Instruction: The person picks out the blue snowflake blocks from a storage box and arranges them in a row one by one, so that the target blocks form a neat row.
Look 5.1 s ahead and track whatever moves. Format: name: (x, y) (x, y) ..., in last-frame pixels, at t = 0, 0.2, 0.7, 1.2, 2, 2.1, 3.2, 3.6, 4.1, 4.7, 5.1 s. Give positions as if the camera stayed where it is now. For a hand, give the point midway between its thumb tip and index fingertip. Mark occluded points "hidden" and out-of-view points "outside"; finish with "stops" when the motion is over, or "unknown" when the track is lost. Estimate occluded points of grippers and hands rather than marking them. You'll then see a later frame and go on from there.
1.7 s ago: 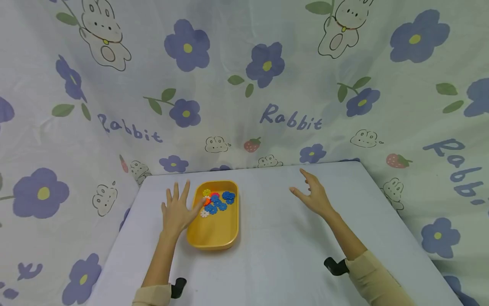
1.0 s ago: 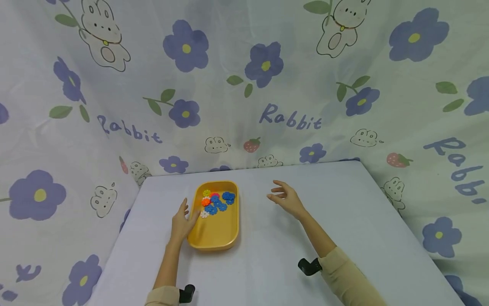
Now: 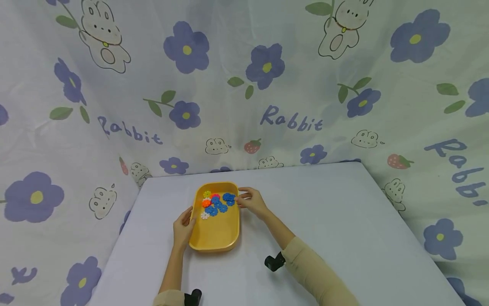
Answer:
blue snowflake block: (223, 208) (223, 208) (223, 208) hidden hidden hidden (221, 213) (219, 213) (214, 211) (236, 196) (254, 205)
right hand: (232, 196) (226, 196) (218, 198) (219, 202) (219, 215) (219, 215) (218, 222) (215, 217) (211, 210) (236, 196) (253, 206)

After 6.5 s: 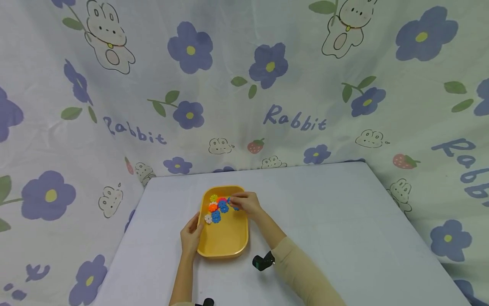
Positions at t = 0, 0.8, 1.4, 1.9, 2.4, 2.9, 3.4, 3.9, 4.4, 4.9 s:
blue snowflake block: (216, 218) (216, 218) (209, 215) (208, 214) (209, 216) (214, 210) (223, 206) (238, 201) (255, 199) (267, 203)
right hand: (226, 199) (215, 217) (201, 222) (199, 224) (205, 218) (212, 209) (222, 203) (236, 200) (255, 199) (267, 204)

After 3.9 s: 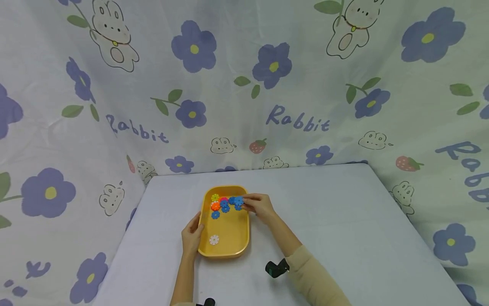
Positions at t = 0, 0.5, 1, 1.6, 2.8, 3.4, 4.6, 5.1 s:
blue snowflake block: (239, 201) (257, 199) (269, 204) (271, 210) stops
right hand: (238, 200) (256, 199) (269, 204) (271, 210) (268, 211) (271, 210) (219, 206) (215, 213)

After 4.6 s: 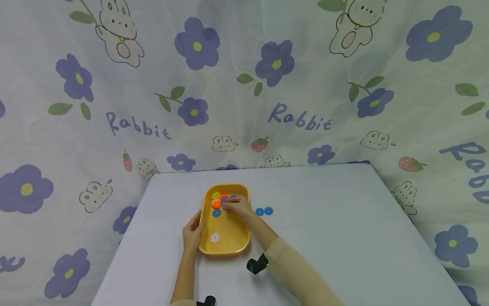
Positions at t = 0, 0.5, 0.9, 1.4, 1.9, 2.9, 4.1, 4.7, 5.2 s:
blue snowflake block: (216, 213) (216, 213) (214, 216) hidden hidden (208, 213) (226, 203) (258, 196) (275, 196)
right hand: (219, 204) (216, 211) (208, 217) (202, 220) (203, 218) (202, 217) (227, 201) (258, 196) (276, 198)

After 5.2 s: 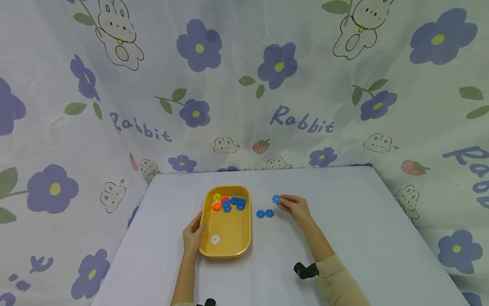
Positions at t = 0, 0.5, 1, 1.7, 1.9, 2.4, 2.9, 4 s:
blue snowflake block: (277, 199) (284, 204) (283, 210) (279, 211) stops
right hand: (277, 200) (285, 205) (284, 211) (280, 212) (281, 211) (277, 209) (250, 216) (213, 245)

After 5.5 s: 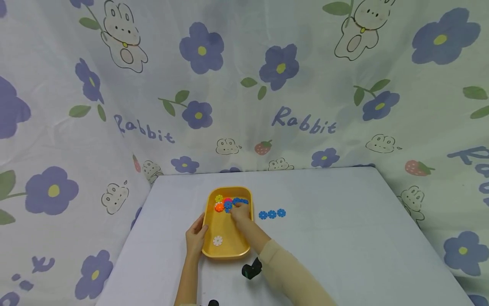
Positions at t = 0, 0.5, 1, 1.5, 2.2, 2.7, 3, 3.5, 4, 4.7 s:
blue snowflake block: (228, 205) (222, 202) (223, 203) (221, 204) (218, 205) (218, 205) (217, 203) (224, 201) (224, 200) (250, 200)
right hand: (228, 209) (218, 207) (217, 203) (218, 202) (216, 205) (215, 205) (215, 205) (222, 201) (223, 199) (251, 200)

